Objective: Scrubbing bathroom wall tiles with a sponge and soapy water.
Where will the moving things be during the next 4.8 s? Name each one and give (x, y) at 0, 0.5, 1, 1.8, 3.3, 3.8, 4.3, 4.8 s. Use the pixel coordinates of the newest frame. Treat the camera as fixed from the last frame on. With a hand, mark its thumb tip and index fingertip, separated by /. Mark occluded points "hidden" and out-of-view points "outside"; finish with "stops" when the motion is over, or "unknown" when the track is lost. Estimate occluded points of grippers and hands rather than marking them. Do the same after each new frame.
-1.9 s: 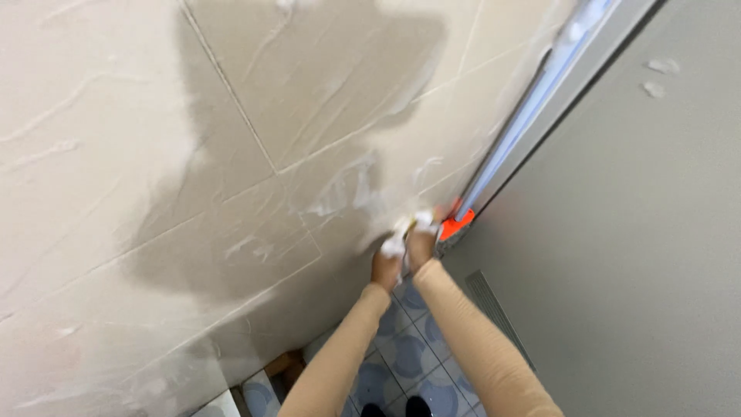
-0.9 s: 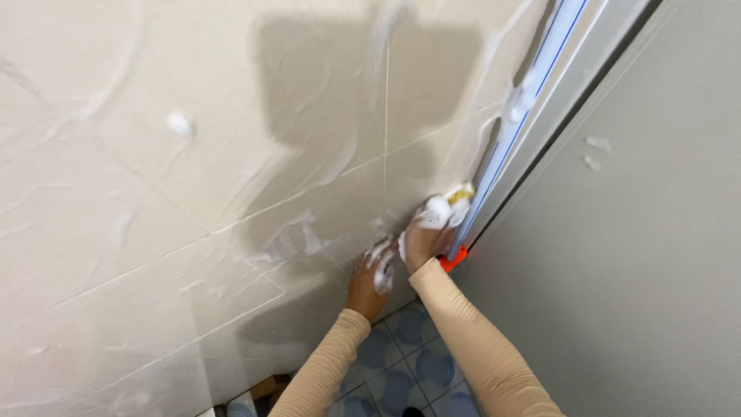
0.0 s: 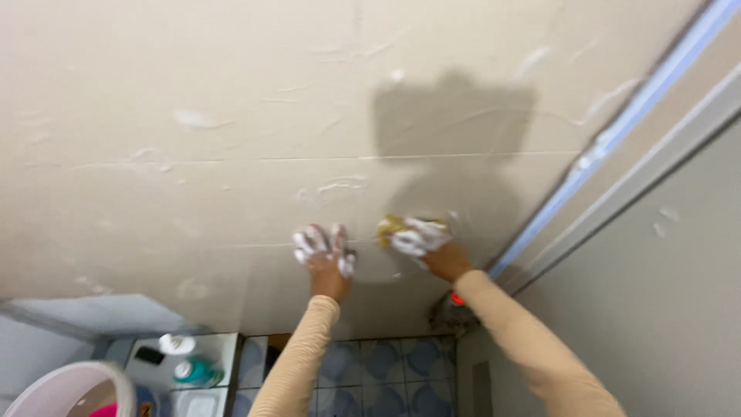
yellow sponge: (405, 231) (321, 200) (175, 357) outside (250, 384) stops
pink water dipper: (105, 411) (105, 411) (105, 411) (105, 411) (65, 407) outside outside hidden
left hand: (349, 253)/(335, 224) (268, 304)/(256, 264) outside outside outside outside outside outside
right hand: (413, 251)/(394, 238) (325, 225)/(301, 204) (184, 371)/(172, 349) outside outside/(69, 407) outside outside unknown

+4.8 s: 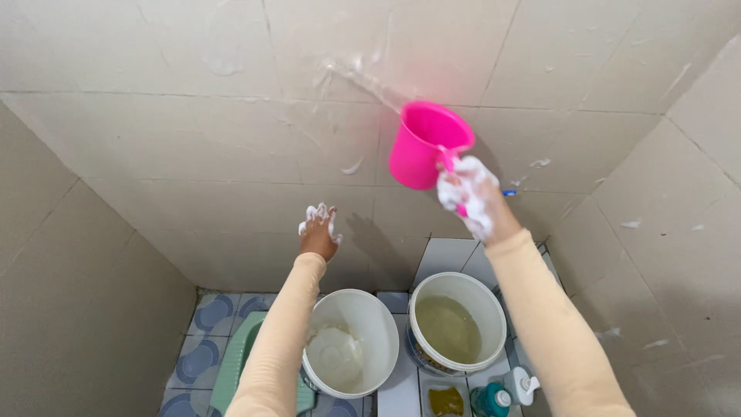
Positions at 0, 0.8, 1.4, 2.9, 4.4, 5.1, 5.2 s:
pink water dipper: (428, 144) (342, 129) (405, 255) (129, 127) (445, 319) stops
left hand: (340, 237)/(333, 207) (289, 256)/(275, 224) (260, 290)/(244, 256) (151, 373)/(133, 345) (374, 369)/(376, 340) (412, 328)/(410, 303) (422, 323)/(417, 300)
right hand: (467, 170)/(454, 172) (356, 131)/(354, 135) (377, 242)/(379, 241) (92, 195)/(88, 189) (445, 334)/(451, 333) (443, 322)/(445, 326) (443, 322)/(444, 326)

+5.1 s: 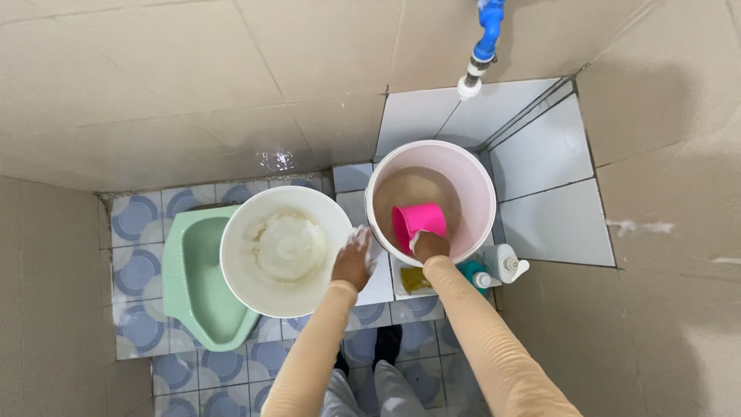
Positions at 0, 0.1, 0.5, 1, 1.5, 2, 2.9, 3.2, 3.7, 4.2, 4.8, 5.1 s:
pink water dipper: (418, 226) (417, 225) (417, 225) (445, 237) (259, 309) hidden hidden hidden (294, 372) hidden outside outside
left hand: (374, 262)/(368, 229) (387, 253)/(377, 222) (389, 243)/(374, 220) (371, 245)/(368, 222) (231, 270)/(217, 235) (213, 285)/(195, 225) (211, 291)/(189, 227) (174, 305)/(151, 253) (220, 322)/(216, 249) (39, 149)/outside (359, 389)/(384, 304) (361, 362)/(355, 282)
right hand: (416, 244)/(419, 247) (416, 243)/(418, 246) (413, 252)/(416, 255) (451, 272)/(454, 279) (333, 340)/(327, 334) unknown

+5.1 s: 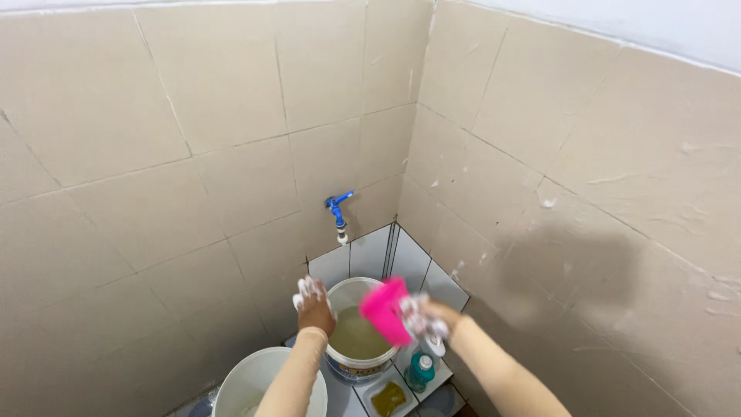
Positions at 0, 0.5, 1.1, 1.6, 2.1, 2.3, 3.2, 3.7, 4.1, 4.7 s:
pink water dipper: (388, 310) (476, 152) (444, 312) (474, 315) outside outside outside (458, 384) (405, 358) (376, 329)
left hand: (331, 311)/(316, 277) (333, 303)/(318, 268) (409, 308)/(404, 300) (447, 312)/(465, 321) outside outside (456, 416)/(449, 389) (424, 362)/(435, 379) (383, 350)/(401, 363) (357, 328)/(355, 327)
right hand: (406, 300)/(395, 304) (460, 170)/(460, 169) (467, 334)/(461, 340) outside/(528, 364) outside outside (570, 416)/outside (462, 393)/(472, 385) (403, 390)/(414, 381) (373, 357)/(387, 345)

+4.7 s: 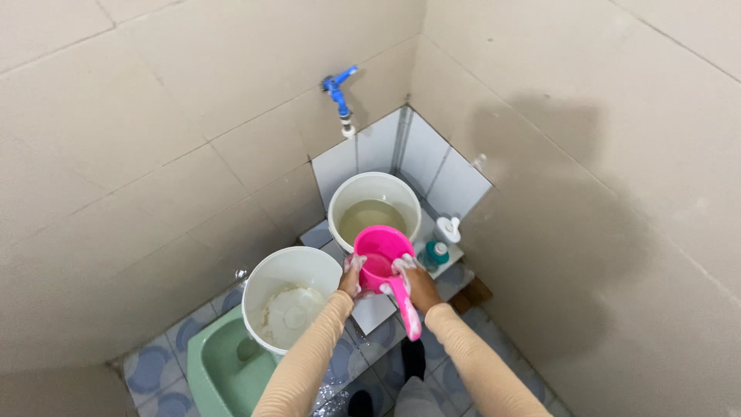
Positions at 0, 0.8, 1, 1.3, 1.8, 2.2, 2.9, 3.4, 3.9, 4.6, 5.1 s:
pink water dipper: (383, 257) (392, 203) (397, 201) (371, 213) stops
empty white bucket: (292, 299) (292, 299) (292, 299) (292, 299) (315, 278) (310, 279) (385, 359) (464, 363) (485, 365) (473, 367) (473, 367)
left hand: (362, 255)/(360, 251) (362, 240)/(350, 230) (353, 253)/(340, 243) (331, 270)/(316, 256) (292, 308)/(263, 310) (280, 319)/(265, 317) (328, 348)/(324, 344) (425, 343)/(420, 327) (420, 366)/(415, 349) (382, 343)/(378, 328) (362, 287)/(358, 273)
right hand: (381, 291)/(396, 277) (395, 220)/(394, 210) (388, 221)/(390, 211) (390, 229)/(388, 224) (349, 276)/(350, 272) (336, 297)/(345, 290) (427, 353)/(431, 350) (501, 395)/(500, 396) (492, 403)/(483, 401) (417, 357)/(418, 352) (391, 294)/(395, 287)

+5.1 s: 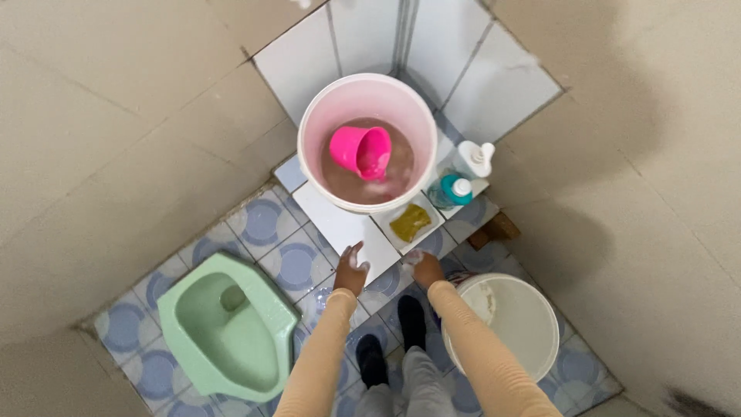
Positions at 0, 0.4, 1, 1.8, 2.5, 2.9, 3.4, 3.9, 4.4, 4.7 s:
yellow sponge: (410, 222) (399, 226) (397, 230) (406, 218) (268, 247) outside outside (211, 300) stops
left hand: (365, 265)/(359, 243) (369, 258)/(363, 238) (360, 261)/(353, 248) (349, 267)/(344, 259) (253, 307)/(249, 289) (96, 369)/(95, 350) (38, 378)/(45, 358) (28, 382)/(46, 356) (123, 411)/(119, 389) (186, 382)/(174, 363)
right hand: (404, 265)/(409, 255) (400, 235)/(399, 221) (402, 224)/(405, 216) (399, 224)/(404, 209) (259, 279)/(238, 231) outside outside (142, 226)/(141, 220) (237, 317)/(236, 298) (272, 306)/(269, 298)

